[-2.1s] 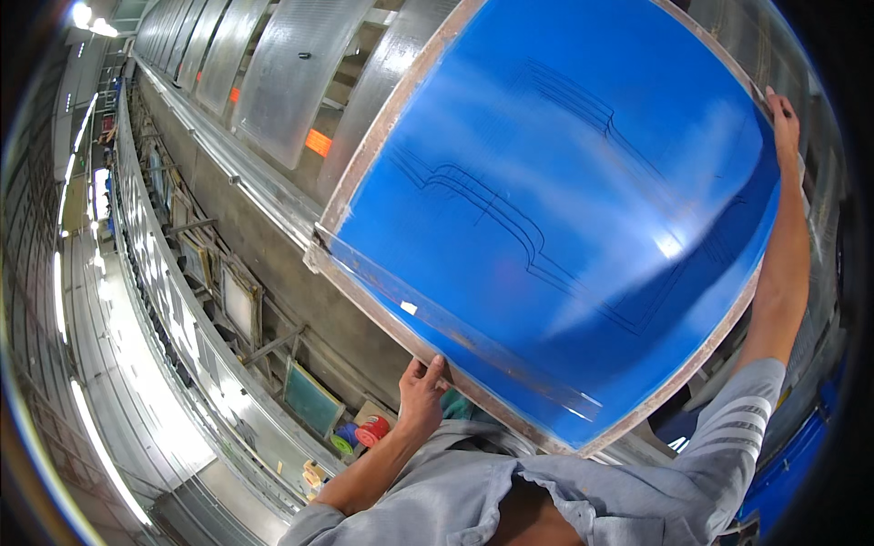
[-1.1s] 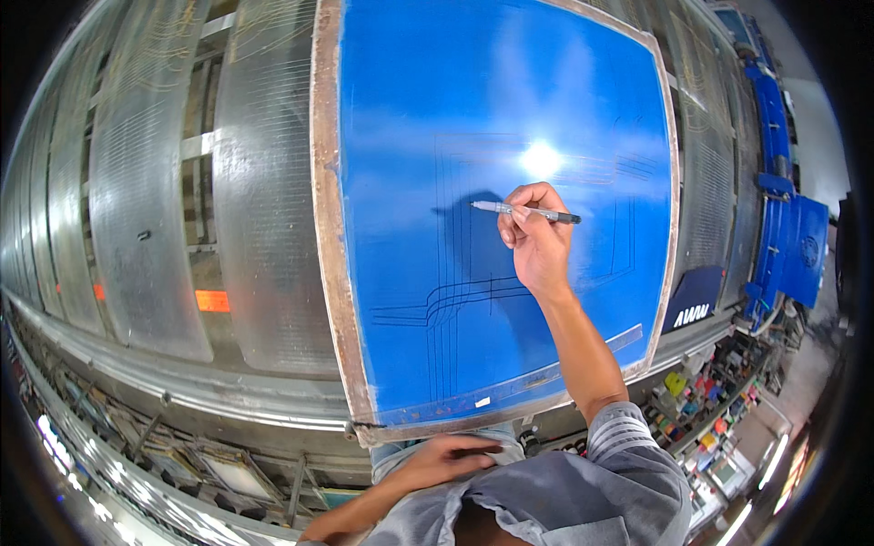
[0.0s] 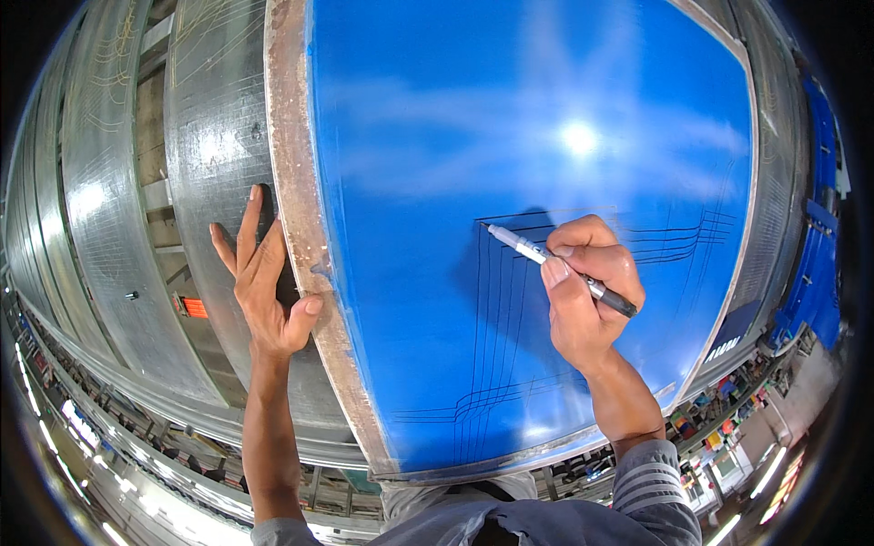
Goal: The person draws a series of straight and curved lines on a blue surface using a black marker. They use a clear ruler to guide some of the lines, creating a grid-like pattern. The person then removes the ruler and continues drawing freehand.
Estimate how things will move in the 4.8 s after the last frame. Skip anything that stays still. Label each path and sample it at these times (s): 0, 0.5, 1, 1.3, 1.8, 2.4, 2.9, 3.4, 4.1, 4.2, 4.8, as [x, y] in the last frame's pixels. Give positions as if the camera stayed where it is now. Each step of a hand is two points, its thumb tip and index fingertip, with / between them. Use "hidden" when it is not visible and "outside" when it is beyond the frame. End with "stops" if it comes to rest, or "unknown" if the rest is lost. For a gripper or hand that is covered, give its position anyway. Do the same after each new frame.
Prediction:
black marker with white barrel: [557, 266] [558, 263] [559, 279] [560, 286] [560, 299] [567, 311] [563, 277] [564, 283] [567, 307] [566, 308] [581, 317]
right hand: [548, 261]/[566, 258] [548, 259]/[568, 255] [548, 276]/[563, 273] [554, 283]/[566, 277] [548, 297]/[558, 289] [556, 305]/[568, 302] [550, 274]/[571, 273] [552, 279]/[571, 278] [555, 304]/[571, 298] [553, 306]/[569, 300] [571, 315]/[590, 302]

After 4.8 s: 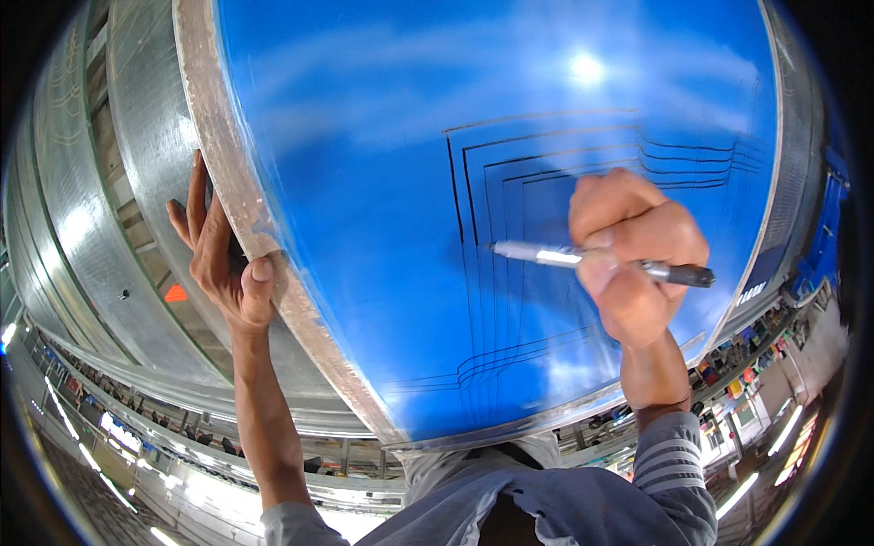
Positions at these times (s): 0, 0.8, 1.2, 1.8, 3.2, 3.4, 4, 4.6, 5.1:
black marker with white barrel: [602, 262] [593, 220] [594, 236] [597, 251] [604, 230] [606, 235] [608, 251] [611, 262] [687, 244]
right hand: [588, 259]/[613, 240] [587, 215]/[607, 208] [591, 233]/[608, 223] [586, 250]/[603, 240] [586, 223]/[615, 225] [593, 229]/[618, 222] [596, 248]/[616, 243] [592, 260]/[612, 251] [715, 241]/[717, 226]

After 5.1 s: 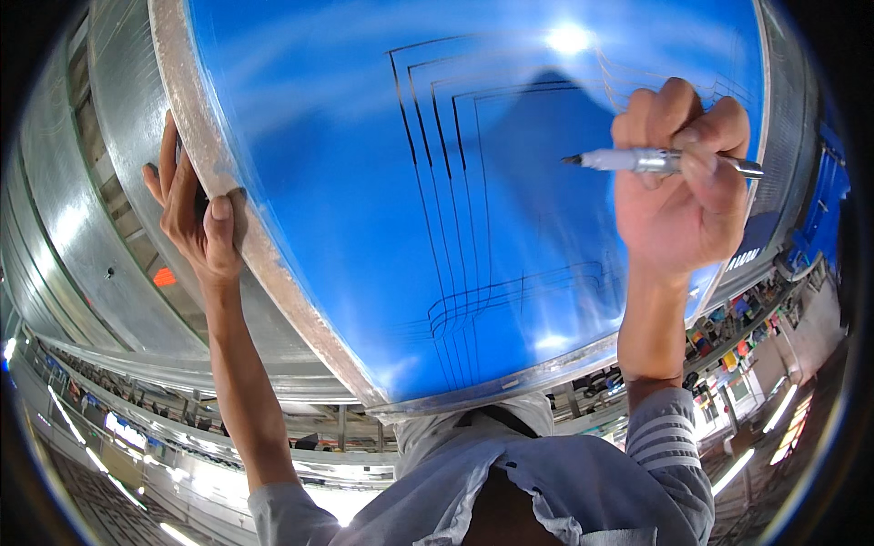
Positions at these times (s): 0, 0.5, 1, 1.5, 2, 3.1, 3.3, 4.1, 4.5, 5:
black marker with white barrel: [662, 162] [617, 157] [585, 148] [583, 155] [589, 168] [592, 195] [605, 206] [525, 199] [525, 200] [530, 220]
right hand: [694, 159]/[694, 142] [610, 152]/[634, 155] [573, 140]/[593, 142] [568, 145]/[591, 147] [570, 165]/[592, 158] [575, 191]/[598, 188] [587, 218]/[621, 199] [519, 198]/[548, 189] [517, 196]/[542, 189] [520, 211]/[543, 210]

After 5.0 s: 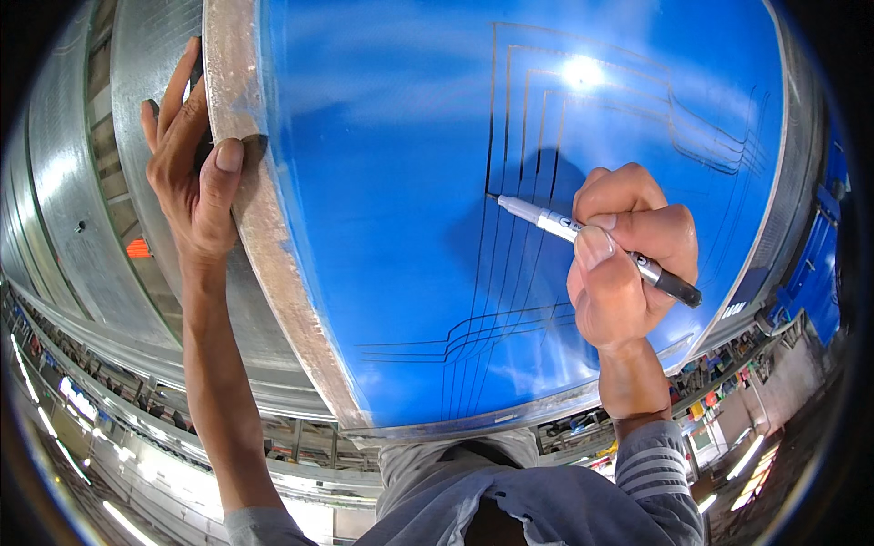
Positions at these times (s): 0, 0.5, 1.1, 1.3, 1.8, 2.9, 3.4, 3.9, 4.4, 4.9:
black marker with white barrel: [595, 243] [593, 262] [587, 284] [587, 289] [609, 224] [606, 259] [603, 274] [615, 271] [629, 240] [618, 239]
right hand: [584, 232]/[613, 233] [580, 260]/[604, 252] [567, 281]/[587, 272] [564, 277]/[585, 272] [606, 225]/[631, 217] [596, 259]/[620, 250] [584, 272]/[612, 265] [607, 270]/[636, 253] [625, 239]/[648, 234] [611, 235]/[632, 232]

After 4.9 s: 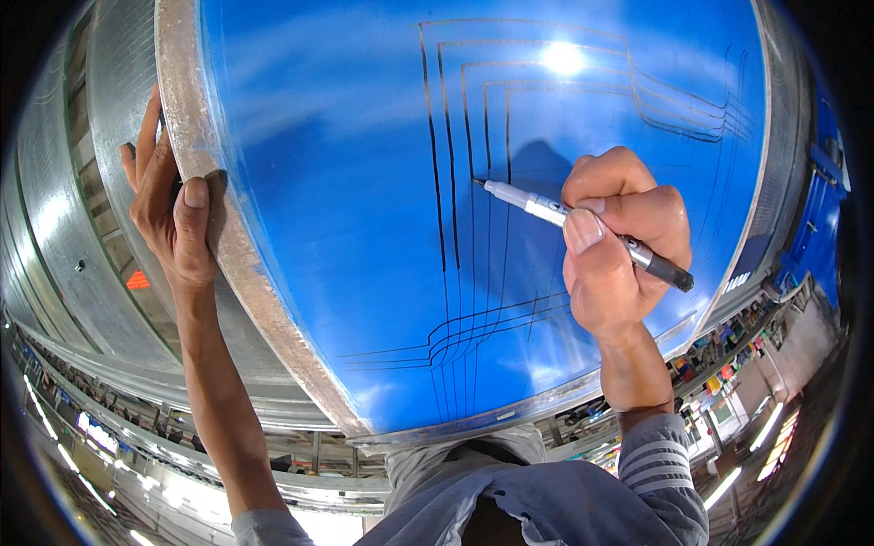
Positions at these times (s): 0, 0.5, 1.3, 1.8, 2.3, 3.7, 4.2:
black marker with white barrel: [586, 227] [586, 243] [586, 265] [586, 274] [628, 227] [600, 243] [601, 260]
right hand: [579, 223]/[600, 217] [575, 240]/[599, 234] [570, 262]/[594, 258] [564, 274]/[588, 265] [617, 236]/[643, 220] [582, 232]/[608, 240] [582, 259]/[609, 253]

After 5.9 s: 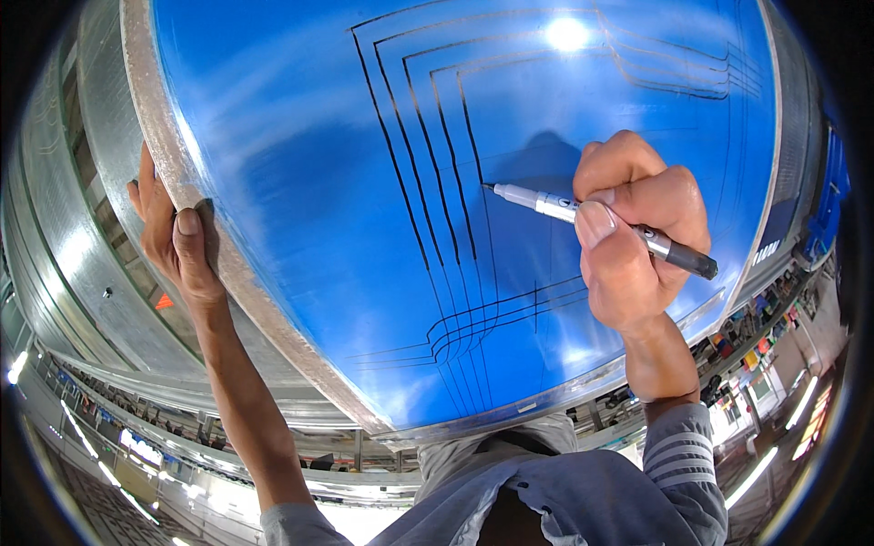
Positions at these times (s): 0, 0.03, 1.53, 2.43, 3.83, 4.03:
black marker with white barrel: [602, 222] [603, 224] [603, 269] [553, 329] [533, 299] [534, 302]
left hand: [187, 211]/[197, 156] [187, 211]/[196, 156] [180, 216]/[183, 148] [193, 180]/[180, 118] [187, 185]/[173, 122] [187, 186]/[172, 120]
right hand: [585, 213]/[613, 216] [586, 215]/[614, 217] [578, 267]/[601, 260] [543, 340]/[578, 313] [527, 302]/[558, 299] [529, 304]/[557, 302]

